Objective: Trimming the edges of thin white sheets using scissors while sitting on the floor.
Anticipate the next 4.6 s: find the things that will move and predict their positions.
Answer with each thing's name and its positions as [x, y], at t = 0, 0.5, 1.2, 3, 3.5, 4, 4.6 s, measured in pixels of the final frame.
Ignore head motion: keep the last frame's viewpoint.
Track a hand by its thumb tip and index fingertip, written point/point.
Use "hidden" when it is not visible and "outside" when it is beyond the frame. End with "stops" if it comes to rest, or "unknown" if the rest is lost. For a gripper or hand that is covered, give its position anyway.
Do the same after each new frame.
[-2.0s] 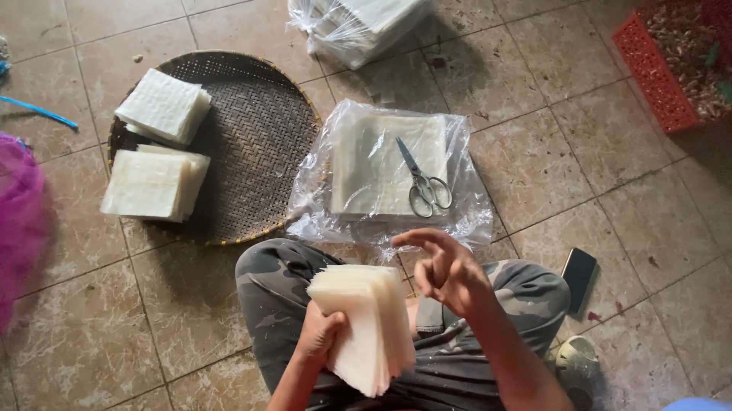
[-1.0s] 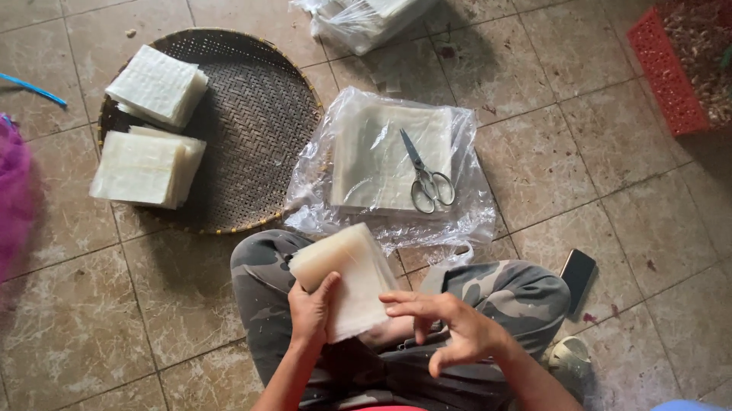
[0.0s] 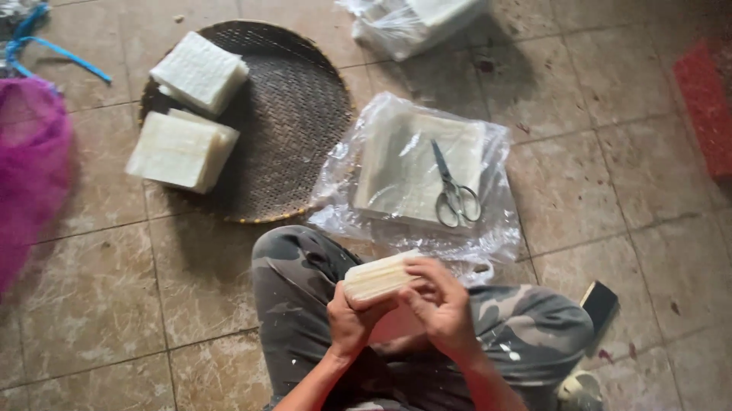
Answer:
stack of small white sheets: [381, 281] [314, 207] [192, 80] stops
flat clear plastic bag of sheets: [417, 180] [417, 180] [417, 180] [465, 173] [428, 184] [428, 184] [451, 179]
thick stack of large white sheets: hidden hidden hidden [458, 174] [447, 179] [440, 182] [436, 234]
left hand: [390, 304]/[366, 285] [298, 203]/[296, 201] [180, 64]/[173, 89] [406, 169]/[403, 170] [424, 279]/[421, 275] [354, 190]/[370, 180] [347, 250]/[340, 243]
right hand: [402, 298]/[406, 272] [455, 255]/[455, 247] [439, 274]/[444, 266] [395, 250]/[397, 246] [457, 206]/[482, 197] [433, 230]/[450, 224] [466, 276]/[467, 269]

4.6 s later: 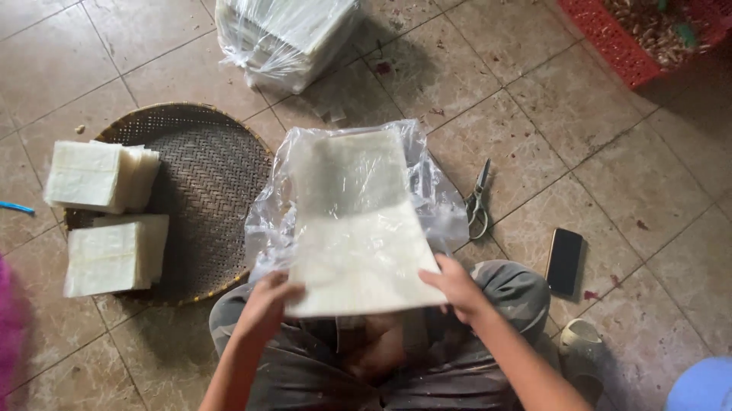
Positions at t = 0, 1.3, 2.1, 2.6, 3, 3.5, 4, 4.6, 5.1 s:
metal scissors: [478, 201] [478, 201] [478, 201] [478, 201] [478, 201] [475, 212] [492, 205] [452, 187] [415, 190]
thick stack of large white sheets: [360, 251] [381, 304] [342, 297] [288, 231] [359, 185] [347, 196] stops
yellow rubber band: hidden hidden hidden hidden [525, 191] [520, 198] [514, 207] stops
left hand: [299, 288]/[295, 281] [317, 365]/[317, 339] [302, 327]/[301, 308] [256, 304]/[241, 292] [313, 207]/[308, 205] [315, 210]/[296, 205] [315, 231]/[293, 220] [319, 227]/[294, 215] [327, 221]/[309, 209]
right hand: [419, 273]/[421, 264] [376, 294]/[374, 289] [488, 186]/[471, 155] [463, 200]/[458, 193] [517, 194]/[517, 190] [480, 209]/[488, 211] [477, 223]/[499, 211] [428, 200]/[431, 190] [404, 210]/[407, 205]

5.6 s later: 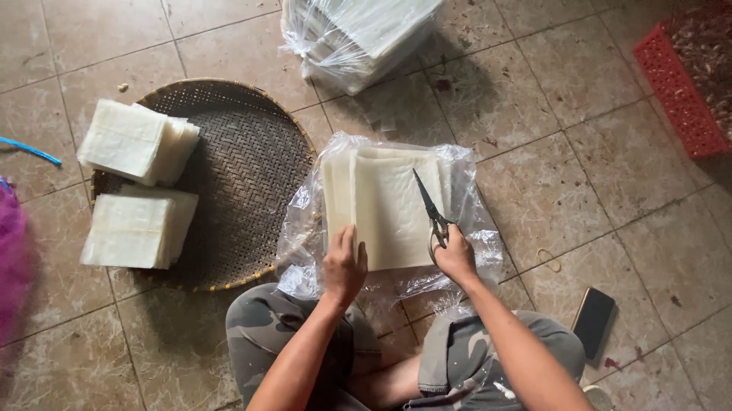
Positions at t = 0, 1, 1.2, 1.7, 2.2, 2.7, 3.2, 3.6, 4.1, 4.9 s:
metal scissors: [435, 217] [435, 217] [435, 218] [432, 217] [430, 216] [434, 218] [442, 219] [445, 218] [450, 218] [507, 204]
thin batch of white sheets: hidden [388, 213] [391, 212] [393, 212] [396, 210] [387, 212] [384, 218] [383, 218] [391, 217] [404, 192]
left hand: [361, 245]/[354, 224] [369, 251]/[342, 223] [370, 248]/[345, 223] [375, 249]/[350, 222] [379, 256]/[357, 224] [347, 247]/[336, 217] [354, 234]/[346, 232] [355, 234]/[346, 235] [355, 236]/[352, 228] [344, 227]/[344, 223]
right hand: [436, 246]/[439, 239] [437, 248]/[440, 239] [437, 248]/[441, 239] [438, 248]/[441, 239] [437, 247]/[440, 239] [437, 250]/[440, 241] [437, 249]/[441, 240] [438, 249]/[442, 240] [440, 247]/[443, 240] [460, 214]/[478, 215]

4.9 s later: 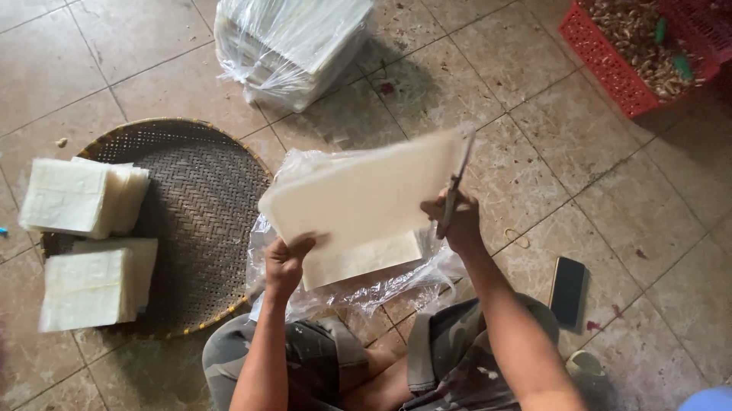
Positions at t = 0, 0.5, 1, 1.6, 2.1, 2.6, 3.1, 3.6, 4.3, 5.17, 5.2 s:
metal scissors: [452, 192] [449, 207] [440, 200] [399, 293] [376, 284] [378, 285] [375, 287] [374, 282] [374, 276] stops
thin batch of white sheets: [364, 196] [381, 217] [361, 208] [310, 185] [326, 197] [332, 198] [331, 196] [342, 205] [350, 218] [346, 235] [348, 234]
left hand: [311, 241]/[310, 238] [329, 239]/[329, 229] [327, 241]/[328, 241] [286, 235]/[286, 229] [298, 242]/[298, 236] [304, 241]/[301, 241] [305, 242]/[301, 240] [314, 250]/[310, 245] [319, 260]/[315, 251] [312, 249]/[305, 245] [313, 249]/[306, 245]
right hand: [423, 208]/[439, 205] [424, 211]/[435, 214] [420, 214]/[430, 216] [399, 301]/[388, 311] [379, 294]/[373, 303] [366, 297]/[376, 310] [365, 301]/[381, 320] [366, 292]/[372, 309] [365, 282]/[369, 299] [371, 273]/[369, 304] [371, 270]/[368, 303]

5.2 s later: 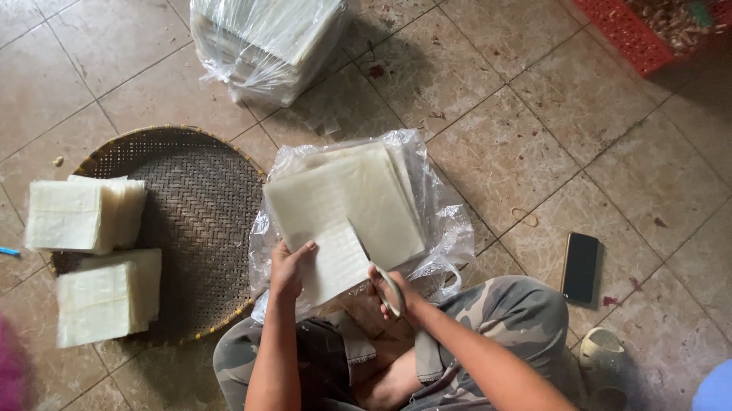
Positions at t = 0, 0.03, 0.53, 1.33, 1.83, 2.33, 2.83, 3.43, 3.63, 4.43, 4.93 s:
metal scissors: [373, 267] [373, 264] [374, 261] [372, 250] [366, 236] [368, 226] [367, 223] [364, 210] [372, 206] [409, 228] [418, 270]
thin batch of white sheets: [343, 225] [345, 224] [348, 223] [351, 227] [349, 223] [351, 227] [349, 230] [331, 237] [329, 239] [352, 245] [319, 209]
left hand: [310, 242]/[303, 239] [312, 242]/[304, 239] [314, 242]/[307, 238] [319, 242]/[312, 239] [320, 242]/[313, 239] [325, 246]/[319, 244] [326, 247]/[319, 244] [325, 248]/[319, 246] [323, 249]/[316, 246] [337, 291]/[331, 291] [292, 249]/[284, 246]
right hand: [369, 262]/[370, 293] [369, 259]/[370, 292] [373, 258]/[377, 291] [368, 253]/[375, 288] [366, 233]/[372, 260] [373, 216]/[361, 238] [366, 217]/[371, 248] [359, 208]/[369, 248] [362, 213]/[367, 243] [373, 253]/[382, 247] [417, 271]/[409, 281]

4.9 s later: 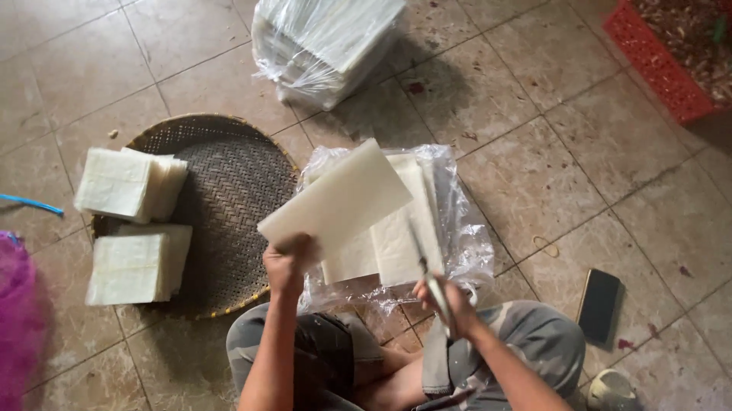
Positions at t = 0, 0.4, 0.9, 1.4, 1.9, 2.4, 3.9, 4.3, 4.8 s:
metal scissors: [428, 274] [381, 269] [381, 266] [382, 264] [382, 267] [383, 267] [377, 255] [373, 237] [369, 230]
thin batch of white sheets: [337, 205] [348, 213] [350, 215] [350, 214] [353, 214] [358, 218] [340, 241] [337, 243] [334, 240]
left hand: [308, 241]/[300, 237] [316, 239]/[313, 240] [320, 240]/[315, 242] [319, 242]/[313, 242] [322, 242]/[317, 243] [329, 244]/[323, 243] [336, 249]/[325, 248] stops
right hand: [427, 276]/[418, 284] [365, 287]/[376, 289] [366, 285]/[375, 287] [367, 284]/[375, 287] [366, 282]/[381, 293] [375, 281]/[389, 294] [370, 255]/[379, 278] [368, 234]/[368, 267] [364, 224]/[371, 255]

